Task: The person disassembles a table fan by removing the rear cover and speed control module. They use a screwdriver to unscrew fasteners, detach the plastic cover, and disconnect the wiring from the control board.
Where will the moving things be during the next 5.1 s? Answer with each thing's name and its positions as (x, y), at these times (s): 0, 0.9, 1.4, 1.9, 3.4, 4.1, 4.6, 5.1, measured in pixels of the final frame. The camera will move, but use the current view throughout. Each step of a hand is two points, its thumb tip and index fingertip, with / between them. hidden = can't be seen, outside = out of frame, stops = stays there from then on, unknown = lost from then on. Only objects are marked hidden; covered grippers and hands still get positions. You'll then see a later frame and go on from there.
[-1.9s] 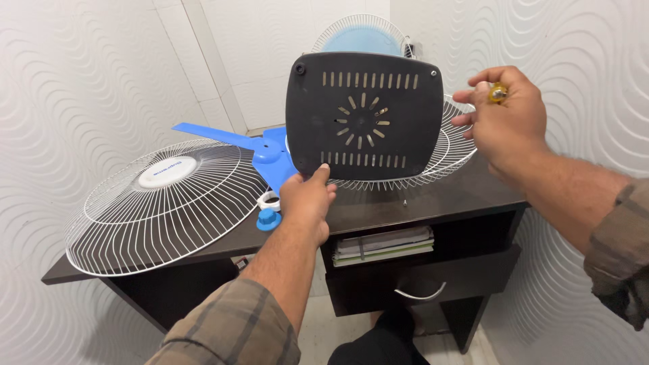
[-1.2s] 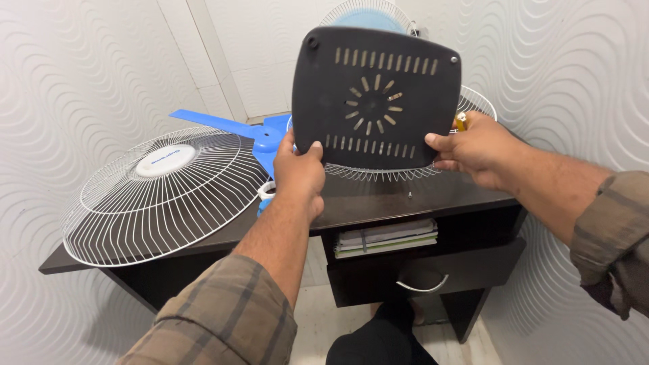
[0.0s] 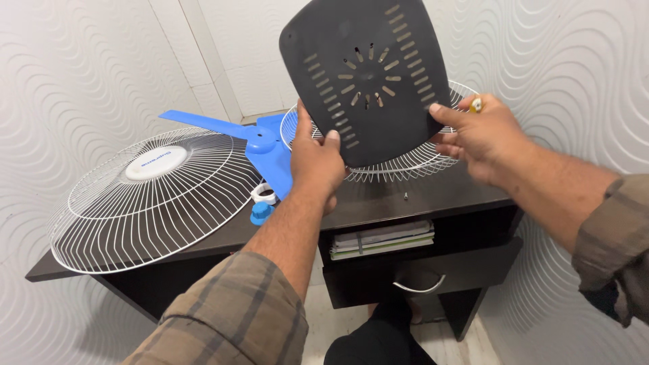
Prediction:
table fan body with black vented base: (369, 77) (372, 81) (359, 74) (358, 74) (387, 82) (385, 81) (398, 91) (391, 100)
yellow screwdriver: (476, 104) hidden hidden (468, 54) (465, 113) (501, 88) (507, 82) (495, 110)
small silver screw: hidden (421, 148) (409, 142) (407, 144) (383, 167) (373, 165) (366, 169) (347, 168)
left hand: (333, 138)/(299, 98) (335, 146)/(334, 143) (359, 147)/(350, 148) (355, 150)/(341, 151) (339, 140)/(314, 114) (336, 137)/(315, 107) (334, 136)/(303, 96) (323, 119)/(328, 111)
right hand: (438, 110)/(458, 106) (423, 124)/(440, 122) (410, 120)/(425, 119) (431, 69)/(454, 55) (439, 120)/(452, 104) (457, 93)/(495, 77) (469, 77)/(492, 72) (459, 105)/(475, 99)

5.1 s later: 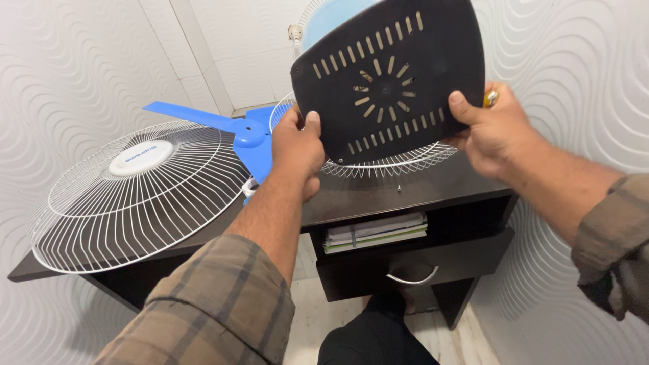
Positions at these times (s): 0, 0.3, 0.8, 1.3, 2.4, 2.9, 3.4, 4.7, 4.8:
table fan body with black vented base: (384, 89) (387, 95) (383, 95) (380, 93) (381, 101) stops
yellow screwdriver: (490, 98) (489, 106) (480, 119) (468, 119) (494, 128) (475, 138) (480, 121) (342, 193) (339, 196)
small silver screw: (341, 160) (339, 161) (329, 156) hidden hidden (321, 155) stops
left hand: (315, 111)/(320, 102) (332, 134)/(304, 87) (324, 132)/(317, 119) (319, 129)/(307, 113) (319, 154)/(305, 135) (345, 171)/(328, 160) (347, 163)/(294, 133) (334, 181)/(341, 193) (330, 179)/(338, 191)
right hand: (453, 93)/(469, 87) (453, 102)/(467, 94) (439, 119)/(457, 117) (427, 125)/(456, 116) (465, 117)/(474, 123) (432, 138)/(457, 153) (437, 144)/(453, 155) (338, 219)/(336, 212) (339, 209)/(337, 202)

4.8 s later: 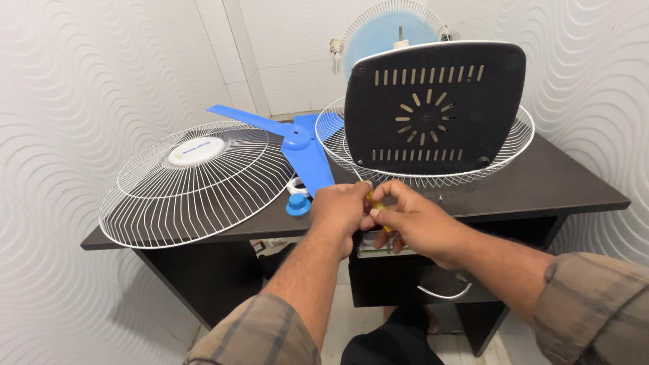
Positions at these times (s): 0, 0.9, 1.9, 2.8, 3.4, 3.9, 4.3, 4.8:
right hand: (374, 212)/(371, 206) (370, 205)/(372, 207) (366, 205)/(366, 206) (368, 204)/(358, 213) (366, 199)/(359, 208) (365, 200)/(365, 210) (363, 197)/(364, 212) (370, 204)/(358, 213)

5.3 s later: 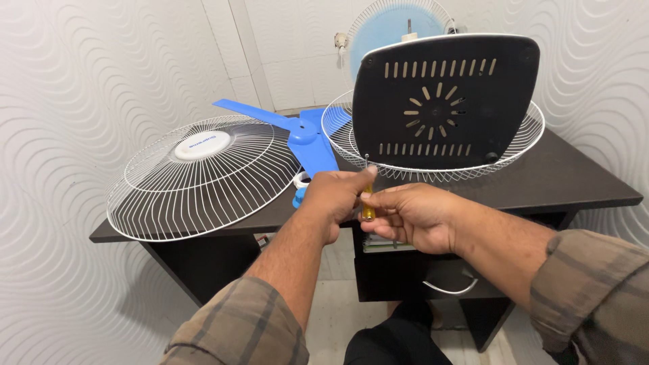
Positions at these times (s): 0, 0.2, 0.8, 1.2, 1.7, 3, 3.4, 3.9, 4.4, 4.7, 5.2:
yellow screwdriver: (368, 196) (366, 194) (371, 190) (368, 190) (368, 190) (366, 191) (369, 190) (367, 189) (370, 189) (373, 188) (461, 173)
left hand: (372, 169)/(372, 185) (371, 170)/(369, 185) (365, 169)/(375, 181) (374, 168)/(367, 175) (363, 168)/(369, 173) (365, 168)/(364, 167) (371, 165)/(372, 174) (363, 170)/(363, 163) (359, 162)/(370, 166) (361, 152)/(367, 162) (358, 152)/(362, 159)
right hand: (367, 195)/(362, 208) (366, 193)/(361, 207) (374, 190)/(363, 203) (367, 191)/(362, 202) (373, 192)/(362, 202) (372, 190)/(364, 203) (374, 195)/(370, 207) (377, 193)/(368, 204) (375, 193)/(372, 204) (374, 199)/(374, 208) (432, 193)/(438, 187)

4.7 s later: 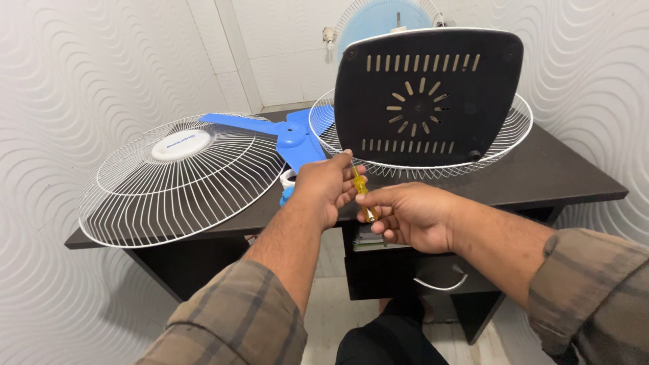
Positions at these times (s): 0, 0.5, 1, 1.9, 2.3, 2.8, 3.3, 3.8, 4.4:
yellow screwdriver: (361, 188) (447, 172) (539, 138) (508, 145) stops
small silver screw: (349, 152) hidden hidden hidden hidden hidden hidden hidden (361, 194)
left hand: (348, 152)/(355, 162) (345, 152)/(350, 159) (350, 152)/(352, 159) (345, 148)/(354, 158) (348, 148)/(352, 161) (348, 148)/(352, 161) (357, 160)/(359, 178) (363, 195)/(357, 193) (365, 199)/(350, 184)
right hand: (361, 199)/(362, 208) (420, 193)/(425, 186) (503, 140)/(494, 140) (468, 141)/(477, 147) stops

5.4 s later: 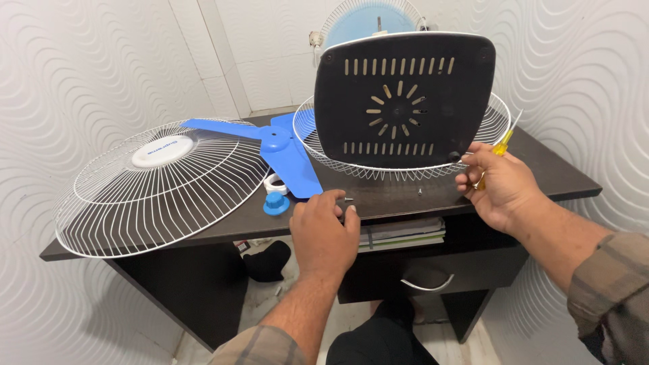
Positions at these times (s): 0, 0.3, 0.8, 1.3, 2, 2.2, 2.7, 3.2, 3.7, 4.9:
yellow screwdriver: (500, 148) (500, 148) (463, 191) (447, 200) (458, 200) (458, 198) (463, 197) (461, 193) stops
left hand: (352, 211)/(342, 196) (333, 180)/(323, 168) (442, 214)/(434, 217) (455, 216)/(436, 221) (470, 227)/(451, 219) (469, 224)/(447, 215) (471, 210)/(462, 220) (473, 201)/(470, 228) (457, 209)/(470, 225) (468, 203)/(470, 220)
right hand: (466, 159)/(471, 147) (467, 161)/(472, 143) (458, 170)/(445, 183) (443, 184)/(423, 193) (455, 175)/(431, 189) (458, 175)/(436, 190) (459, 175)/(450, 186) (448, 173)/(458, 192) (464, 181)/(442, 193) (457, 172)/(447, 193)

